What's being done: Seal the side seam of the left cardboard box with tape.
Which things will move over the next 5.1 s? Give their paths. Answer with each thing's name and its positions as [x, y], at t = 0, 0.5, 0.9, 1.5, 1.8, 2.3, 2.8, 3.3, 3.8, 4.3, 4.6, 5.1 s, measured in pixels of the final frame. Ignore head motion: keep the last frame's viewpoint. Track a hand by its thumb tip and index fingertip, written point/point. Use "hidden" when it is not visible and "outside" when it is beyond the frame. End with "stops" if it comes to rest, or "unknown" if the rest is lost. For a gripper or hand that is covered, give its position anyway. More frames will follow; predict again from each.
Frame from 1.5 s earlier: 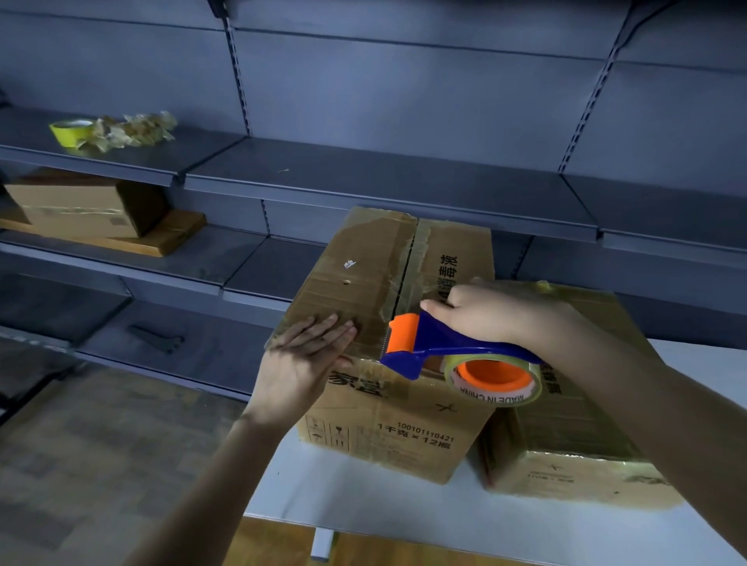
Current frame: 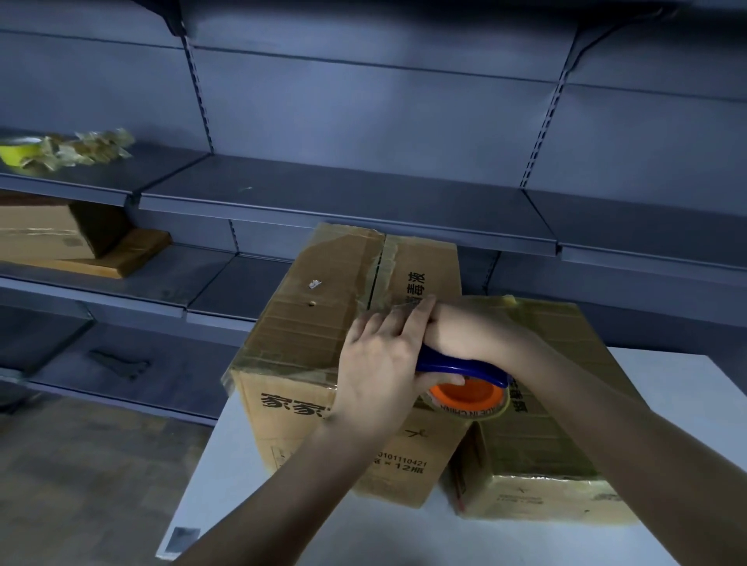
blue and orange tape dispenser: [460, 379] [450, 387] [447, 392] [446, 396] [442, 386] [420, 376] [531, 393] [553, 408] [551, 420] [587, 433] [535, 438] [526, 431]
left hand: [459, 378]/[422, 299] [359, 404]/[337, 362] [356, 406]/[334, 364] [356, 393]/[333, 361] [346, 401]/[325, 354] [322, 392]/[312, 350] [324, 389]/[322, 350] [457, 422]/[449, 351] [447, 430]/[437, 367] [448, 403]/[440, 367] [453, 402]/[441, 369] [457, 414]/[440, 377]
right hand: [415, 322]/[412, 317] [404, 332]/[456, 361] [404, 357]/[439, 369] [451, 401]/[437, 386] [433, 380]/[434, 374] [425, 381]/[416, 367] [555, 413]/[522, 395] [562, 419]/[534, 412] [534, 402]/[541, 415] [566, 426]/[575, 435] [502, 422]/[525, 438] [488, 414]/[519, 431]

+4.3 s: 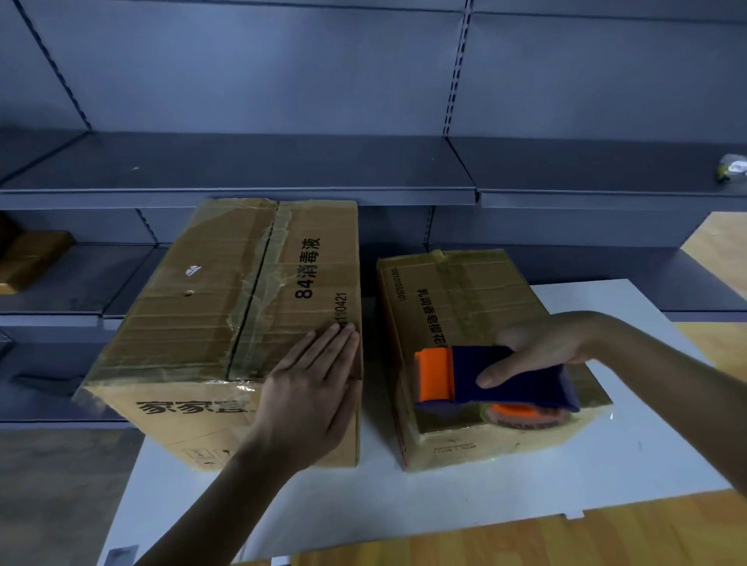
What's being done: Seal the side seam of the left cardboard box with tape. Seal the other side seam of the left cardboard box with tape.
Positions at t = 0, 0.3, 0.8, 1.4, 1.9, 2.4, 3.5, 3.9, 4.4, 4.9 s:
blue and orange tape dispenser: [495, 383] [452, 395] [444, 391] [456, 381] [468, 361] [409, 299] [243, 295] [218, 305] stops
left hand: [356, 378]/[351, 340] [361, 376]/[353, 342] [373, 385]/[353, 350] [367, 367]/[349, 338] [363, 362]/[350, 335] [367, 384]/[357, 341] [243, 385]/[254, 363] [240, 388]/[251, 361] [165, 382]/[176, 352] [95, 383]/[107, 354]
right hand: [471, 381]/[488, 385] [416, 385]/[444, 395] [403, 379]/[439, 389] [418, 366]/[447, 373] [464, 327]/[462, 364] [410, 269]/[409, 291] [257, 310]/[284, 272] [289, 401]/[261, 370] [236, 390]/[213, 341] [169, 373]/[120, 344]

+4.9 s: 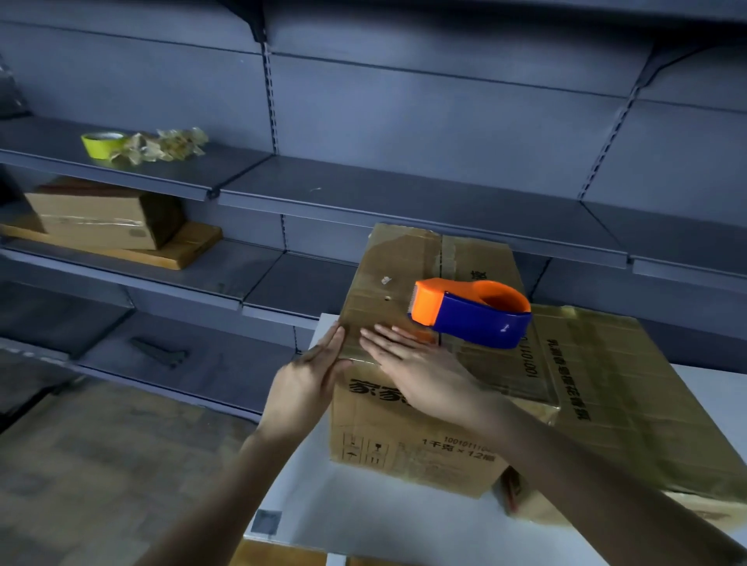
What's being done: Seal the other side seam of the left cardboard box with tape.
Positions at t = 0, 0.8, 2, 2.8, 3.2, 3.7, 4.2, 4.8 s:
large brown cardboard box printed with 84: [434, 356] [434, 356] [434, 356] [434, 356] [435, 356] [398, 368] [387, 369] [418, 377]
left hand: [355, 355]/[343, 334] [331, 362]/[310, 382] [387, 359]/[377, 327] [429, 366]/[418, 337] [368, 316]/[374, 294] [364, 371]/[344, 339] [309, 365]/[336, 308] [411, 370]/[410, 341]
right hand: [385, 361]/[355, 328] [334, 352]/[320, 320] [491, 386]/[479, 359] [463, 389]/[471, 363] [417, 349]/[421, 340] [441, 372]/[422, 363] [374, 437]/[415, 350] [476, 373]/[476, 326]

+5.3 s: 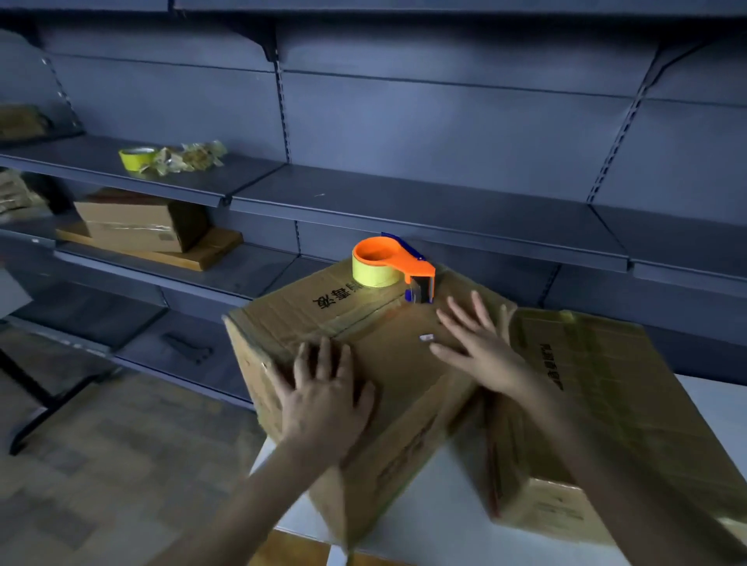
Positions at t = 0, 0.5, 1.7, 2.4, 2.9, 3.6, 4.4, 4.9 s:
blue and orange tape dispenser: [393, 265] [393, 265] [381, 222] [371, 223] [359, 179] hidden [395, 270] [392, 307]
large brown cardboard box printed with 84: [368, 373] [386, 374] [414, 372] stops
left hand: [374, 377]/[352, 335] [409, 427]/[407, 348] [359, 245]/[360, 234] [376, 280]/[388, 257] [386, 292]/[394, 287] [375, 249]/[390, 265] [398, 311]/[393, 311] [380, 310]/[386, 304]
right hand: [430, 344]/[440, 304] [416, 339]/[430, 302] [367, 255]/[374, 274] [393, 251]/[384, 261] [392, 283]/[390, 250] [451, 314]/[430, 308] [433, 314]/[440, 329] [416, 332]/[430, 339]

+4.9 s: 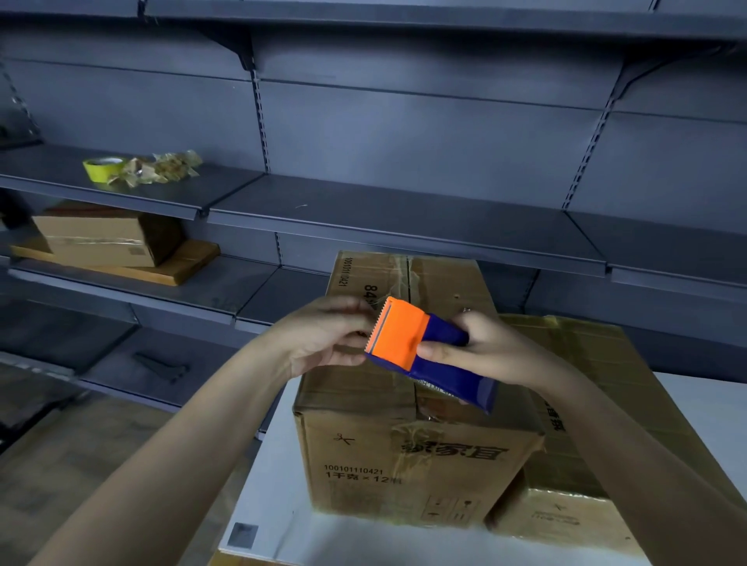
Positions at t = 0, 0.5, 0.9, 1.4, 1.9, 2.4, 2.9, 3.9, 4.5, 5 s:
blue and orange tape dispenser: [428, 352] [406, 354] [417, 350] [520, 400] [557, 406] [561, 407] [557, 409] [511, 399] stops
large brown cardboard box printed with 84: [413, 391] [413, 391] [413, 391] [413, 391] [413, 391] [413, 391] [413, 391] [388, 382] stops
left hand: [378, 328]/[383, 321] [343, 319]/[356, 313] [333, 314]/[343, 308] [223, 358]/[229, 357] [255, 389]/[257, 393] [259, 381]/[262, 384] [283, 418]/[292, 418] [347, 406]/[349, 380] [429, 430]/[400, 377] [420, 415]/[399, 380]
right hand: [419, 352]/[430, 356] [423, 369]/[405, 347] [433, 356]/[419, 340] [536, 405]/[498, 379] [569, 420]/[538, 392] [568, 417]/[537, 397] [543, 408]/[538, 398] [490, 367]/[500, 385] [495, 369]/[500, 392] [503, 380]/[506, 393]

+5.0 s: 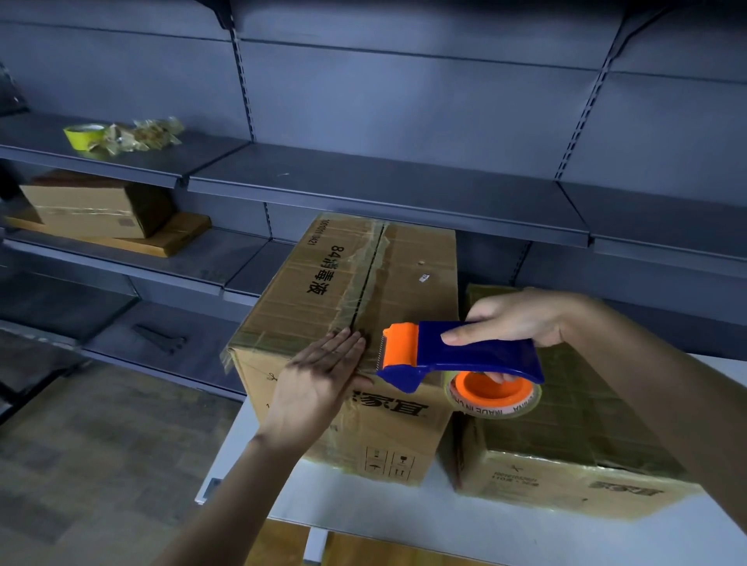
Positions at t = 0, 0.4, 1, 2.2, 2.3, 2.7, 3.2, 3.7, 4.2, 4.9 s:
blue and orange tape dispenser: [461, 361] [531, 384] [473, 377] [530, 401] [531, 391] [546, 411] [484, 301] [363, 274] stops
large brown cardboard box printed with 84: [353, 344] [353, 344] [333, 331] [325, 327] [325, 327] [325, 327] [325, 327] [328, 332] [326, 339] [326, 339]
smaller taped cardboard box: [564, 411] [564, 411] [564, 411] [555, 384] [554, 378] [540, 393] stops
left hand: [372, 375]/[357, 343] [378, 376]/[360, 338] [380, 378]/[376, 339] [405, 408]/[416, 360] [411, 406]/[417, 358] [442, 402]/[413, 365] [434, 395]/[417, 359] [355, 390]/[352, 344] [352, 375]/[358, 350] [219, 319]/[187, 311]
right hand: [446, 339]/[458, 355] [513, 360]/[523, 370] [465, 356]/[468, 364] [498, 374]/[525, 394] [502, 364]/[530, 388] [533, 378]/[530, 401] [483, 276]/[481, 305] [368, 287]/[381, 288] [419, 344]/[423, 327] [388, 340]/[429, 304]

